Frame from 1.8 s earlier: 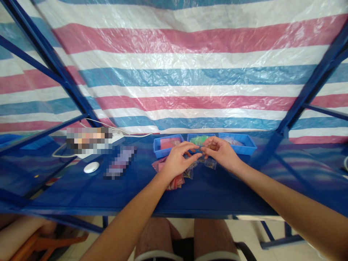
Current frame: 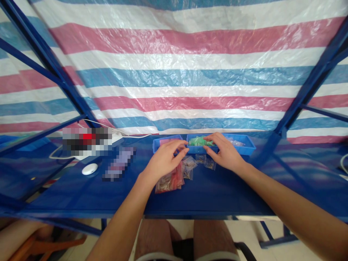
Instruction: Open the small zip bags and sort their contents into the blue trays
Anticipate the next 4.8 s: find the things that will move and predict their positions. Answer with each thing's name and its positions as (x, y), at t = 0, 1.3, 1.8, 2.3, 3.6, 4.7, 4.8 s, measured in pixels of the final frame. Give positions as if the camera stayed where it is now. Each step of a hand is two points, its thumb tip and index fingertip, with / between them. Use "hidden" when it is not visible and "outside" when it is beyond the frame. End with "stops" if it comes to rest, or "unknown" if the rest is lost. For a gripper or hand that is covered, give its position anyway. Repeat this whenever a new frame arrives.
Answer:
pink zip bag: (169, 179) (179, 150) (207, 151) (201, 152) (200, 146) stops
left hand: (188, 151)/(191, 145) (172, 147)/(172, 146) (199, 146)/(195, 137) (199, 148)/(197, 147) (204, 154)/(203, 148) (206, 155)/(204, 149) (201, 149)/(200, 149)
right hand: (207, 148)/(203, 141) (207, 147)/(204, 141) (208, 144)/(207, 145) (204, 153)/(204, 150) (205, 149)/(202, 146) (204, 148)/(202, 148) (205, 145)/(202, 150)

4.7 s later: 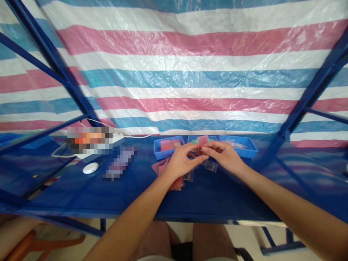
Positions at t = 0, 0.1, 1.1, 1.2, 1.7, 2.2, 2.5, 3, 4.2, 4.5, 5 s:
pink zip bag: (201, 146) (201, 147) (206, 144) (203, 142) (197, 148) (190, 140) (172, 139) (173, 143) stops
small clear zip bag: hidden hidden hidden hidden hidden (188, 173) (188, 173) (188, 173) (190, 171) (190, 170) (196, 164)
left hand: (207, 156)/(205, 150) (201, 150)/(201, 150) (198, 148)/(195, 142) (207, 156)/(205, 146) (196, 146)/(198, 137) (186, 141)/(177, 133) (167, 137)/(164, 134) (167, 142)/(168, 143) (196, 152)/(199, 154) (196, 152)/(199, 155) (200, 156)/(202, 156)
right hand: (205, 150)/(203, 150) (206, 147)/(203, 151) (208, 145)/(212, 143) (206, 147)/(208, 144) (210, 142)/(205, 143) (210, 141)/(204, 140) (210, 141)/(207, 142) (206, 146)/(203, 147) (196, 176)/(192, 173) (193, 179)/(193, 173) (204, 167)/(198, 167)

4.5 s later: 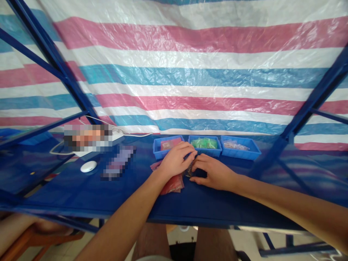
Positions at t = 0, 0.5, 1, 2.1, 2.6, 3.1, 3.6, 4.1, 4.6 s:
small clear zip bag: (189, 172) (196, 166) (202, 160) (204, 159) (204, 159) (205, 159) (205, 158) stops
left hand: (197, 154)/(199, 156) (201, 158)/(203, 158) (201, 160)/(202, 158) (204, 159)/(205, 154) (204, 159)/(208, 151) (204, 158)/(206, 149) (203, 161)/(206, 149) (204, 159)/(206, 147) (205, 158)/(207, 148)
right hand: (192, 181)/(193, 175) (205, 169)/(198, 168) (205, 161)/(203, 157) (206, 162)/(204, 153) (205, 162)/(205, 153) (205, 161)/(205, 153) (208, 159)/(205, 152) (206, 161)/(203, 152) (206, 158)/(205, 150)

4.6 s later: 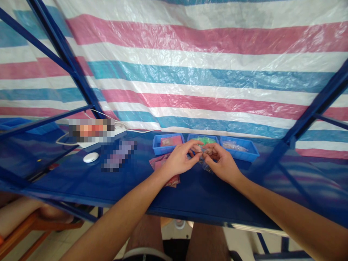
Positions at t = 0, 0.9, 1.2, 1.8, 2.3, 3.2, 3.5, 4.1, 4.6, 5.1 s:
small clear zip bag: (203, 153) (201, 151) (202, 152) (201, 152) (203, 151) (205, 148) (226, 142) (227, 146) hidden hidden
small clear zip bag: hidden hidden hidden hidden hidden hidden hidden (189, 154) (199, 155) (201, 156)
left hand: (202, 155)/(205, 146) (200, 150)/(201, 146) (201, 153)/(202, 151) (202, 152)/(203, 150) (201, 152)/(201, 144) (202, 152)/(200, 140) (199, 164)/(200, 155) (194, 154)/(199, 145) (201, 157)/(205, 146) (199, 160)/(205, 141)
right hand: (203, 156)/(203, 148) (203, 156)/(203, 150) (204, 154)/(205, 145) (204, 154)/(202, 149) (205, 152)/(206, 151) (209, 150)/(205, 148) (224, 138)/(229, 143) (218, 144)/(218, 145) (204, 157)/(201, 155) (204, 157)/(202, 153)

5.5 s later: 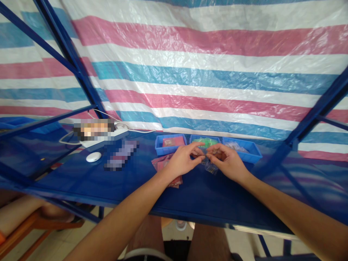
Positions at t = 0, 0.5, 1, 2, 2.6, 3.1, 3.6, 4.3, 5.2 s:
small clear zip bag: (206, 154) (207, 154) (208, 151) (209, 151) (205, 154) (204, 155) (232, 141) (232, 147) hidden
small clear zip bag: hidden hidden hidden hidden hidden hidden hidden (192, 162) (205, 151)
left hand: (204, 158)/(207, 145) (205, 157)/(205, 145) (206, 157)/(207, 149) (208, 157)/(207, 149) (203, 154)/(208, 148) (203, 155)/(203, 137) (201, 166)/(203, 154) (190, 165)/(203, 159) (208, 160)/(206, 146)
right hand: (207, 156)/(207, 151) (210, 153)/(210, 149) (211, 151)/(213, 147) (212, 150)/(213, 147) (208, 157)/(203, 150) (209, 156)/(203, 153) (233, 135)/(236, 142) (223, 145)/(223, 148) (208, 157)/(208, 151)

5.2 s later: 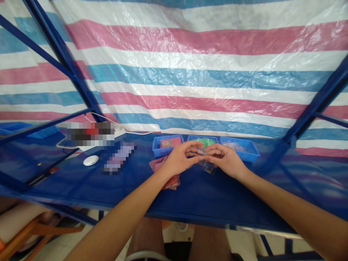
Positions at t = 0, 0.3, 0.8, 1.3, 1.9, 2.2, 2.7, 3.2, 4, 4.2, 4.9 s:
left hand: (205, 160)/(203, 147) (202, 158)/(201, 145) (204, 160)/(203, 149) (200, 162)/(202, 149) (202, 164)/(206, 149) (201, 162)/(206, 148) (203, 162)/(208, 148) (203, 153)/(204, 148) stops

